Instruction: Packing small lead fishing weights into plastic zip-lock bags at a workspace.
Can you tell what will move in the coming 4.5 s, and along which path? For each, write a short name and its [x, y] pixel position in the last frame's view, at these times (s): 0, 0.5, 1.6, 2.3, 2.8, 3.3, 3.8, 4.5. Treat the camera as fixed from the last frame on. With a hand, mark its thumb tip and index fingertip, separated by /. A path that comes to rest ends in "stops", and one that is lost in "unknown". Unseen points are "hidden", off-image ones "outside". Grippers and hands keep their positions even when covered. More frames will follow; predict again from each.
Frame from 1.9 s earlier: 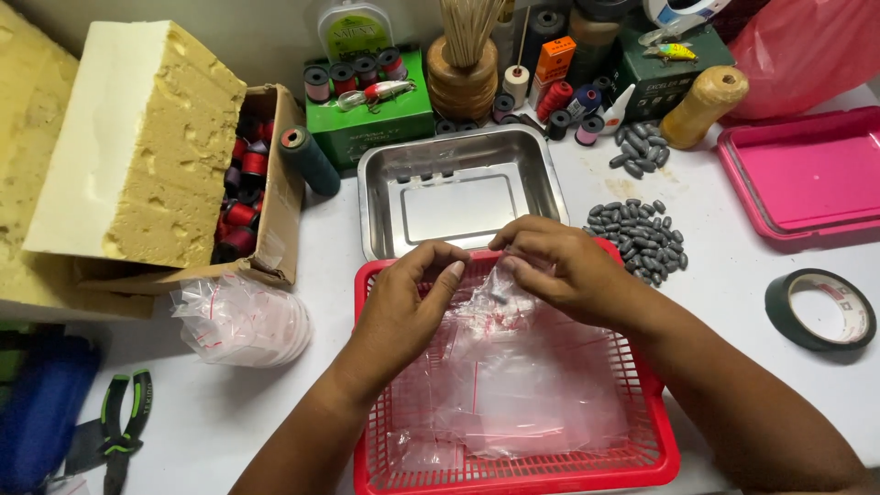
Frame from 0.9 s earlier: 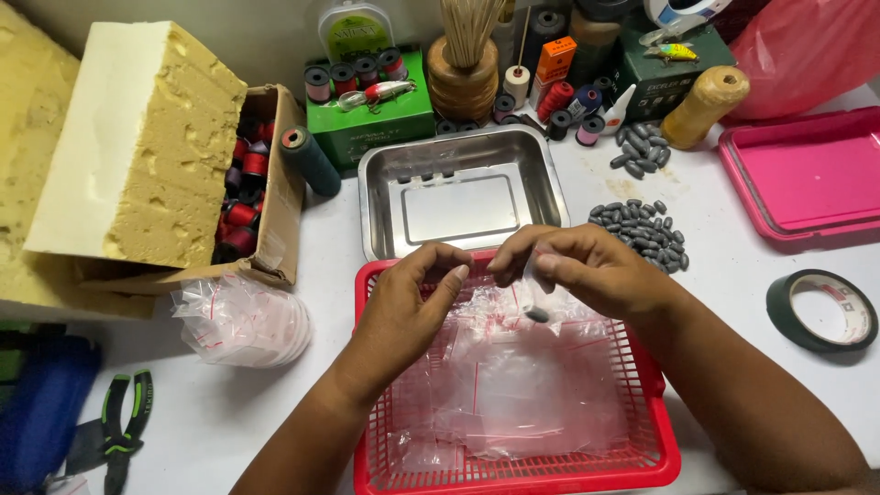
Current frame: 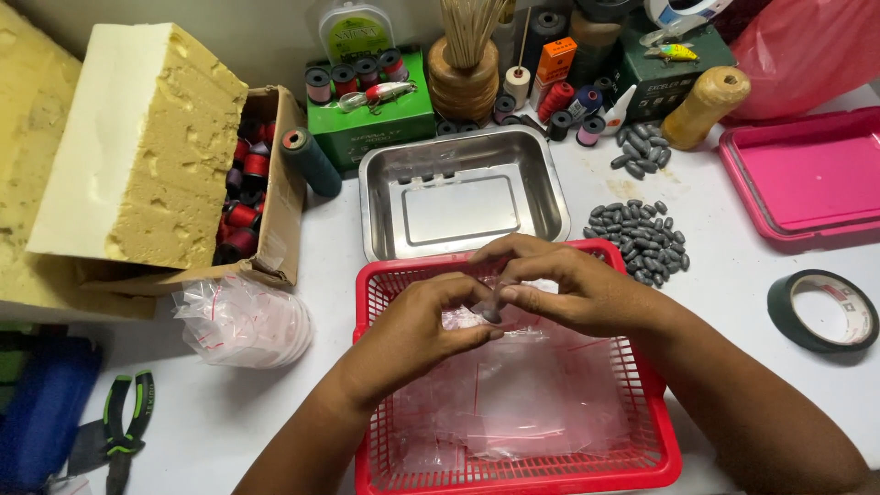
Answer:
small clear zip-lock bag with a lead weight: [492, 301] [487, 308] [499, 292] [480, 259] [475, 260] [474, 257] [476, 262] [483, 267]
left hand: [499, 335]/[501, 309] [497, 341]/[494, 326] [498, 308]/[505, 296] [471, 273]/[476, 271] [470, 278]/[470, 272] [466, 278]/[469, 268] [469, 278]/[472, 270] [488, 288]/[483, 275]
right hand: [500, 291]/[494, 313] [498, 302]/[487, 319] [496, 286]/[514, 302] outside/[821, 468] outside/[801, 487] [866, 419]/[857, 418] [500, 278]/[500, 273] [496, 280]/[490, 297]

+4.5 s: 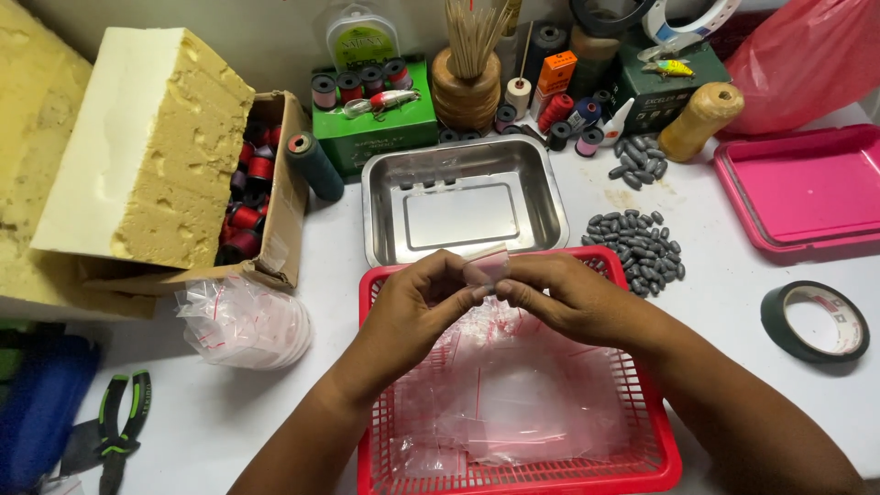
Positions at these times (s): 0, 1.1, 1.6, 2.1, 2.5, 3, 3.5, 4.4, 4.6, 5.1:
small clear zip-lock bag with a lead weight: [487, 271] [493, 287] [481, 284] [480, 270] [485, 275] [491, 272] [490, 275] [491, 288] [497, 298] [524, 337]
left hand: [492, 291]/[487, 279] [484, 306]/[481, 293] [486, 302]/[487, 292] [490, 293]/[489, 283] [490, 292]/[492, 283] [490, 298]/[490, 291] [490, 295]/[489, 285] [492, 307]/[491, 301] [492, 314]/[494, 308] [452, 264]/[459, 247]
right hand: [499, 283]/[493, 301] [493, 294]/[493, 291] [498, 293]/[498, 294] [500, 290]/[499, 291] [494, 291]/[496, 294] [502, 279]/[500, 283] [502, 281]/[504, 289] [499, 292]/[489, 290] [494, 309]/[488, 301] [504, 312]/[516, 322]

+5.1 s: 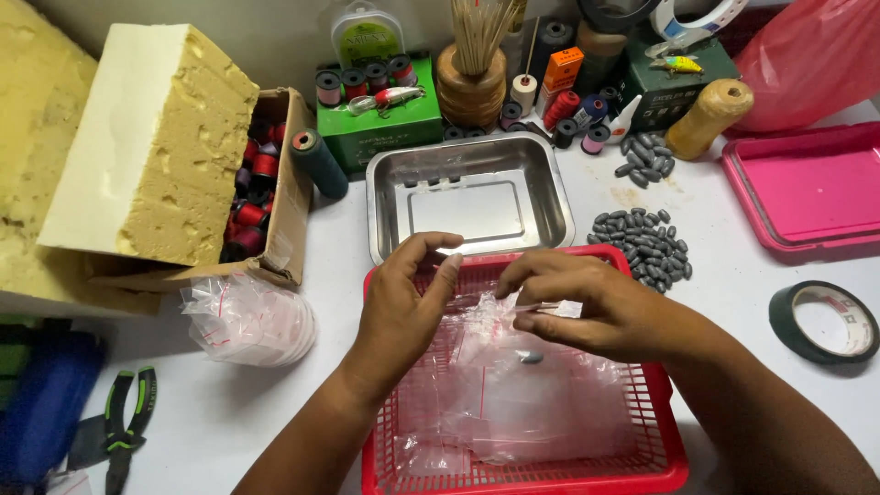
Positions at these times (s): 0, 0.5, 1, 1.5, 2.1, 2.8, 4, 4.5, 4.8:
small clear zip-lock bag with a lead weight: [531, 337] [527, 267] [544, 266] [525, 274] [539, 247] [534, 221] [489, 312] stops
left hand: [458, 262]/[465, 245] [470, 272]/[478, 266] [478, 286]/[484, 282] [480, 286]/[486, 282] [481, 284]/[485, 283] [481, 280]/[482, 285] [487, 281]/[477, 313] [497, 294]/[487, 318] [496, 294]/[494, 325]
right hand: [510, 311]/[522, 321] [525, 278]/[533, 286] [542, 252]/[544, 265] [535, 264]/[537, 277] [540, 244]/[538, 261] [534, 228]/[532, 228] [490, 300]/[496, 330] stops

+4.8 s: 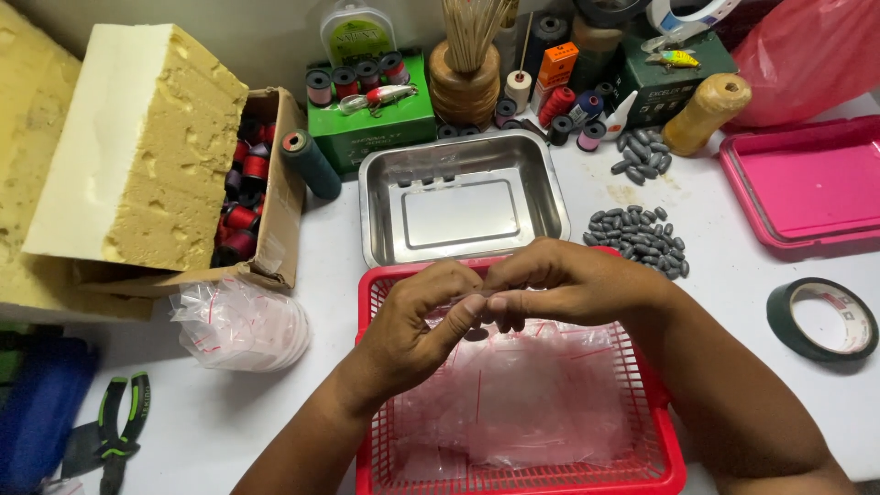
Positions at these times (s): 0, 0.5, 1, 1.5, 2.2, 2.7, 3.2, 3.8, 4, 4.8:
small clear zip-lock bag with a lead weight: [481, 316] [485, 316] [482, 306] [468, 308] [471, 307] [491, 317] [489, 308] [477, 263] [479, 271] [478, 277]
left hand: [490, 298]/[488, 329] [483, 296]/[487, 328] [477, 287]/[483, 319] [492, 301]/[476, 320] [482, 301]/[478, 317] [477, 300]/[496, 322] [474, 287]/[485, 313] [464, 268]/[472, 245] [482, 284]/[482, 246] [471, 272]/[483, 265]
right hand: [485, 310]/[485, 330] [489, 307]/[486, 327] [487, 301]/[483, 319] [487, 298]/[485, 326] [489, 298]/[487, 325] [500, 296]/[501, 328] [494, 291]/[493, 320] [493, 252]/[477, 275] [485, 269]/[469, 278] [470, 283]/[487, 292]

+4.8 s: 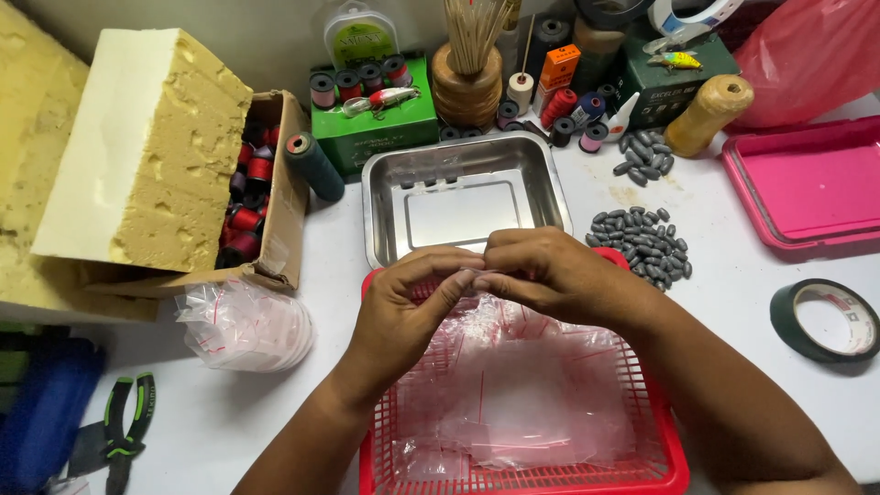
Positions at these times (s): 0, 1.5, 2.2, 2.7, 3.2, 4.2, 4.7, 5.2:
small clear zip-lock bag with a lead weight: [480, 278] [487, 325] [486, 319] [475, 308] [490, 323] [491, 311] [491, 307] [488, 301]
left hand: [473, 272]/[484, 265] [481, 292]/[483, 335] [479, 288]/[483, 332] [499, 307]/[475, 327] [488, 304]/[493, 337] [474, 284]/[491, 319] [489, 289]/[495, 316] [481, 286]/[486, 315]
right hand: [472, 283]/[489, 293] [487, 310]/[497, 352] [487, 303]/[492, 344] [492, 300]/[501, 333] [497, 306]/[501, 344] [493, 295]/[509, 329] [484, 300]/[508, 325] [503, 288]/[491, 314]

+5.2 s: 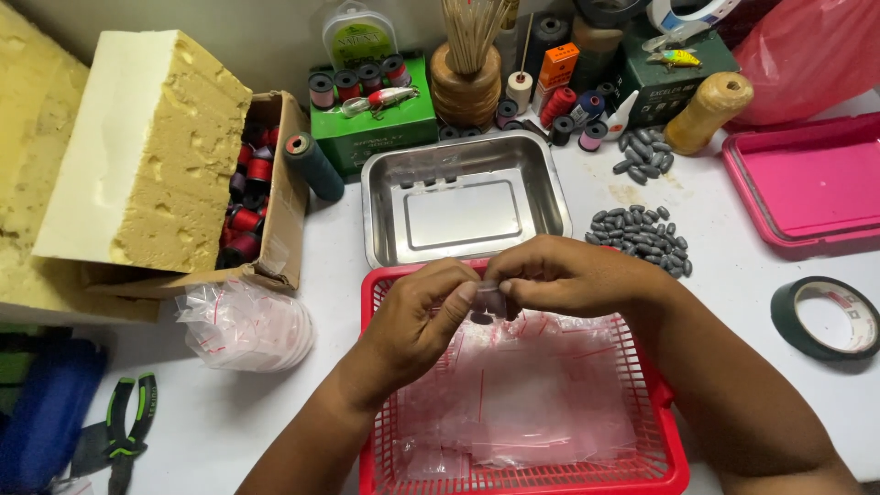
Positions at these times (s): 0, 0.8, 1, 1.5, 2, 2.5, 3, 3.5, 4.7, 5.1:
small clear zip-lock bag with a lead weight: [487, 301] [489, 304] [486, 308] [487, 306] [490, 296] [485, 277] [476, 272] [480, 275] [495, 224] [503, 205]
left hand: [479, 286]/[485, 314] [487, 291]/[483, 318] [497, 298]/[488, 324] [484, 289]/[484, 318] [482, 286]/[494, 309] [491, 290]/[492, 288] [488, 282]/[490, 280] [483, 280]/[494, 280] [484, 332]/[486, 318] [480, 316]/[483, 292]
right hand: [502, 287]/[490, 313] [488, 290]/[497, 317] [487, 297]/[495, 323] [491, 296]/[482, 317] [496, 278]/[494, 309] [486, 312]/[482, 305] [489, 282]/[480, 288] [489, 253]/[464, 263] [514, 216]/[498, 212] [518, 200]/[506, 191]

